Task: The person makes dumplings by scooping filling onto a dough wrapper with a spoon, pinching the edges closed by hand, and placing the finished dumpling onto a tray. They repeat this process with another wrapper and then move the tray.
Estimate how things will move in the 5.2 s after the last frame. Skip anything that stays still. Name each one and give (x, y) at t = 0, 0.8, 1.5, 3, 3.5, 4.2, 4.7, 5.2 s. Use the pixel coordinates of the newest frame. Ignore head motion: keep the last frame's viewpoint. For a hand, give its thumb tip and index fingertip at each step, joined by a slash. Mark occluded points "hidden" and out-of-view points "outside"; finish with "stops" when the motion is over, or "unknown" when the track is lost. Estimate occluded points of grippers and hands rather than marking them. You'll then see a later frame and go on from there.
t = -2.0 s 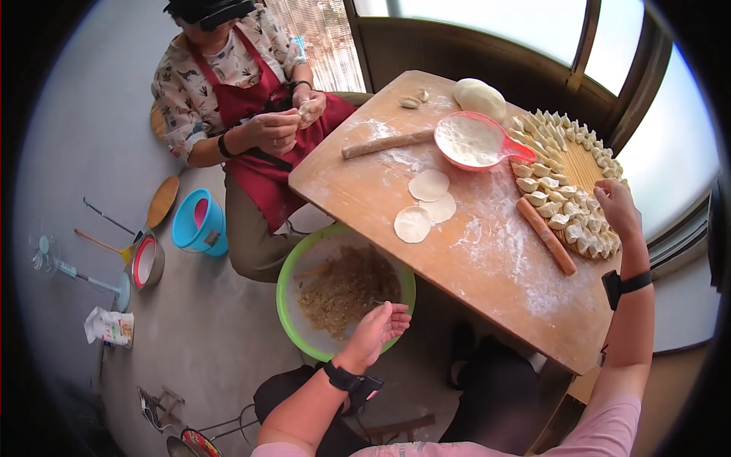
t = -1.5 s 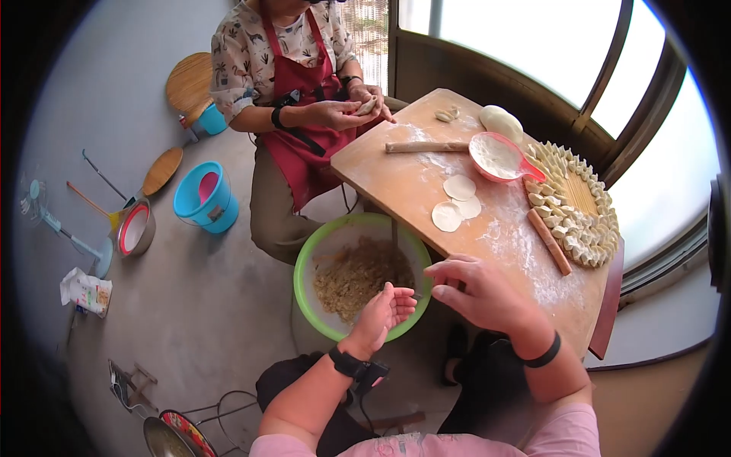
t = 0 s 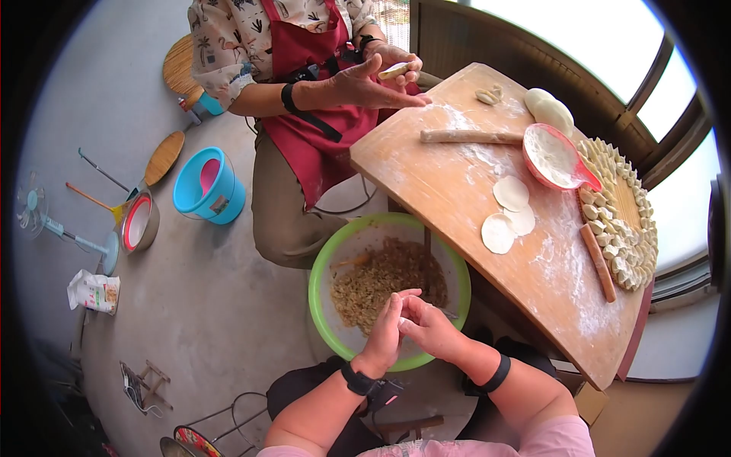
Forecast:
metal spoon: (448, 314) (448, 315) (446, 315) (438, 312) (439, 309) (422, 311) (417, 301) (412, 323)
round dough wrapper: (498, 234) (498, 234) (498, 234) (498, 234) (500, 232) (396, 303) (352, 299) (346, 304)
left hand: (393, 293)/(419, 292) (390, 293)/(420, 297) (391, 299)/(422, 303) (381, 294)/(416, 299) (392, 295)/(420, 302) (388, 293)/(404, 288) (337, 291)/(351, 281) (330, 301)/(344, 289)
right hand: (396, 324)/(392, 311) (395, 323)/(390, 307) (397, 329)/(391, 314) (396, 337)/(393, 315) (486, 264)/(492, 244) (431, 318)/(434, 312) (440, 308)/(434, 301) (428, 324)/(417, 319)

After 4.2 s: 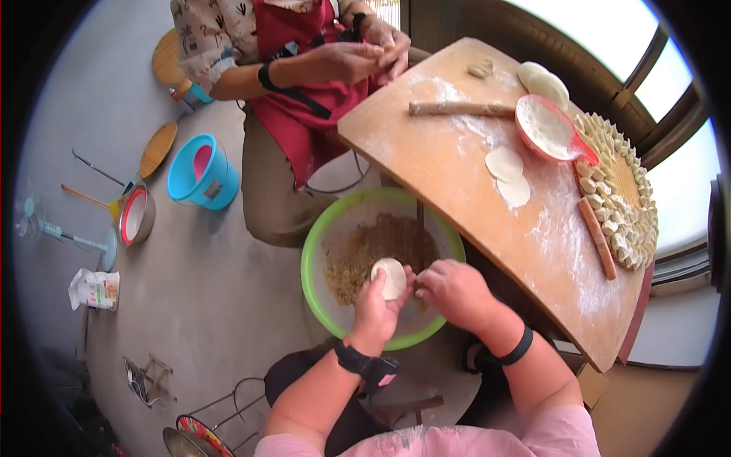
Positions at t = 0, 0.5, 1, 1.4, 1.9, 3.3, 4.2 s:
metal spoon: (413, 286) (411, 277) (407, 300) (421, 290) (388, 313) (379, 311) (343, 288)
round dough wrapper: (388, 279) (342, 276) (336, 283) (334, 288) (333, 286) (309, 293) (332, 294)
left hand: (379, 268)/(395, 263) (326, 267)/(341, 257) (320, 278)/(334, 265) (319, 284)/(329, 270) (317, 282)/(328, 269) (275, 290)/(303, 274) (288, 287)/(326, 275)
right hand: (424, 293)/(426, 287) (435, 284)/(428, 277) (422, 300)/(412, 295) (432, 301)/(430, 300) (417, 317)/(405, 313) (410, 312)/(393, 305) (388, 305)/(366, 291)

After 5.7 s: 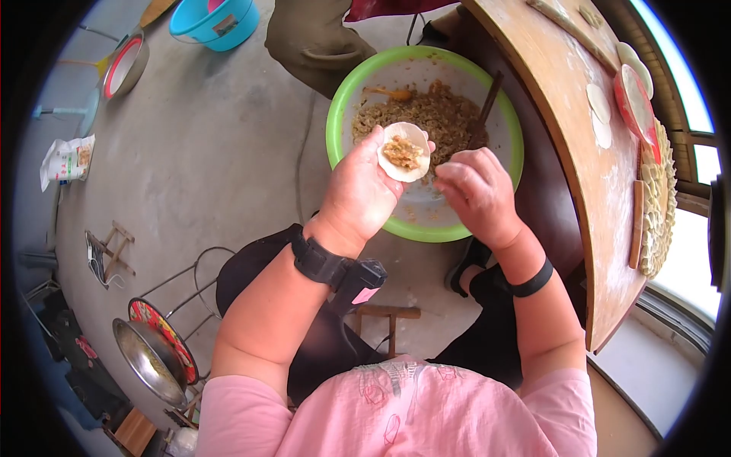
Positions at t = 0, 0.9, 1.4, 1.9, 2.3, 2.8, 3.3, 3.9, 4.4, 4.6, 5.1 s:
round dough wrapper: (403, 152) (442, 176) (446, 185) (440, 156) (435, 154) (443, 166) (445, 161) (436, 179) (440, 186) (442, 196) (443, 202)
left hand: (375, 125)/(415, 126) (441, 162)/(462, 157) (476, 204)/(462, 163) (413, 137)/(450, 149) (410, 136)/(453, 156) (427, 146)/(455, 146) (421, 141)/(452, 143) (435, 158)/(453, 185) (436, 162)/(455, 179) (439, 176)/(459, 188) (444, 176)/(459, 191)
right hand: (445, 184)/(438, 171) (452, 173)/(453, 162) (461, 176)/(466, 172) (471, 165)/(470, 144) (455, 163)/(452, 164) (453, 155)/(446, 169) (471, 145)/(425, 165) (445, 159)/(418, 179) (447, 165)/(423, 185) (445, 177)/(420, 191) (451, 180)/(422, 187)

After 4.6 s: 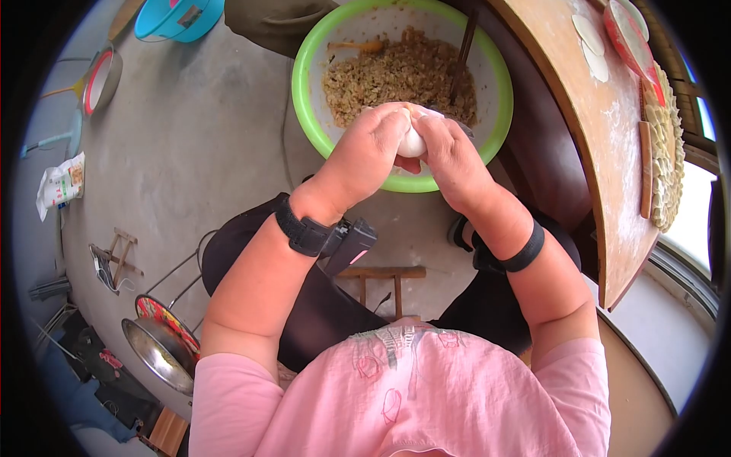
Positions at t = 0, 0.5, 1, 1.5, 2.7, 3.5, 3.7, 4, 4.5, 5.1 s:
round dough wrapper: (412, 136) (417, 144) (412, 130) (408, 135) (584, 108) (587, 106) (609, 121) (611, 123) (691, 236) (674, 182)
left hand: (404, 114)/(432, 126) (414, 115)/(436, 131) (341, 67)/(431, 101) (348, 71)/(424, 93) (433, 156)/(425, 148) (439, 178)/(426, 145) (441, 184)/(428, 153) (438, 193)/(438, 158) (467, 187)/(460, 157) (458, 161)/(443, 140)
right hand: (412, 115)/(388, 134) (423, 118)/(394, 132) (443, 103)/(400, 132) (415, 125)/(413, 120) (607, 115)/(603, 110) (607, 113)/(606, 111) (623, 122)/(618, 123) (630, 135)/(626, 132) (698, 247)/(696, 242) (680, 184)/(679, 179)

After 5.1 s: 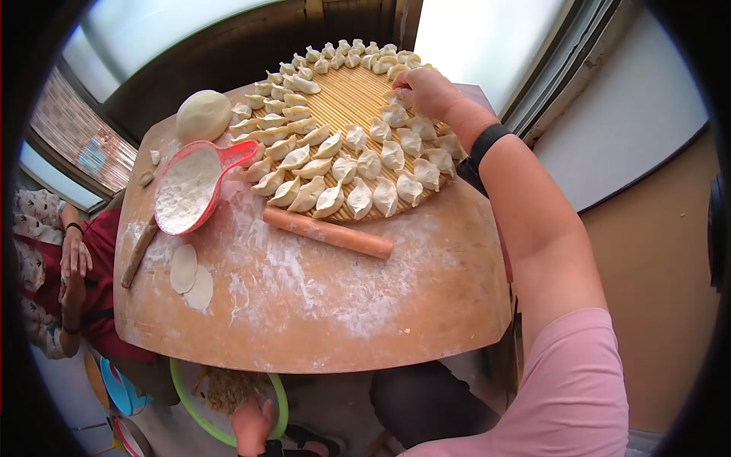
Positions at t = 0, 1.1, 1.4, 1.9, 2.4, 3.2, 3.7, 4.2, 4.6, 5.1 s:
round dough wrapper: (403, 95) (421, 109) (417, 93) (416, 92) (420, 93) hidden hidden hidden hidden hidden
round bamboo dumpling tray: (346, 123) (346, 123) (346, 123) (346, 123) (346, 123) (353, 125) (351, 123) (365, 125) (401, 138) (383, 136)
left hand: (270, 405)/(257, 400) (269, 401)/(258, 397) (268, 401)/(258, 398) (269, 400)/(258, 398) (269, 401)/(260, 402) (252, 411)/(262, 413) (209, 194)/(240, 196) (221, 148)/(250, 163) (195, 207)/(243, 198) (253, 442)/(240, 418)
right hand: (399, 90)/(396, 88) (426, 108)/(425, 106) (421, 88)/(419, 83) (418, 85)/(418, 84) (447, 68)/(447, 63) (464, 76)/(452, 90) (476, 73)/(456, 89) (483, 87)/(455, 101) (544, 155)/(514, 155) (272, 448)/(229, 426)

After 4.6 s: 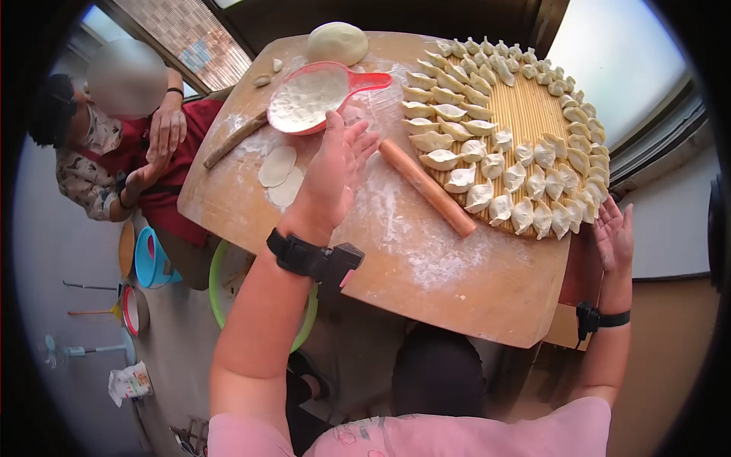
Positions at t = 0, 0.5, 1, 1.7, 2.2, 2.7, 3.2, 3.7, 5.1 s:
metal spoon: hidden hidden hidden (288, 296) (288, 296) (272, 314) (283, 314) (281, 309) (228, 312)
round dough wrapper: (276, 166) (276, 166) (276, 166) (270, 165) (224, 316) (218, 326) (213, 326) (214, 327) (223, 323)
left hand: (330, 111)/(369, 123) (281, 340)/(287, 310) (214, 332)/(210, 312) (221, 301)/(219, 287) (199, 311)/(209, 301) (207, 330)/(212, 316) (198, 328)/(206, 316) (198, 329)/(206, 316) (201, 329)/(213, 312)
right hand: (628, 204)/(604, 192) (304, 349)/(273, 313) (226, 334)/(226, 329) (262, 177)/(267, 172) (254, 301)/(253, 291) (281, 312)/(273, 309) (294, 311)/(286, 311) (291, 307)/(286, 305) (252, 315)/(234, 313)

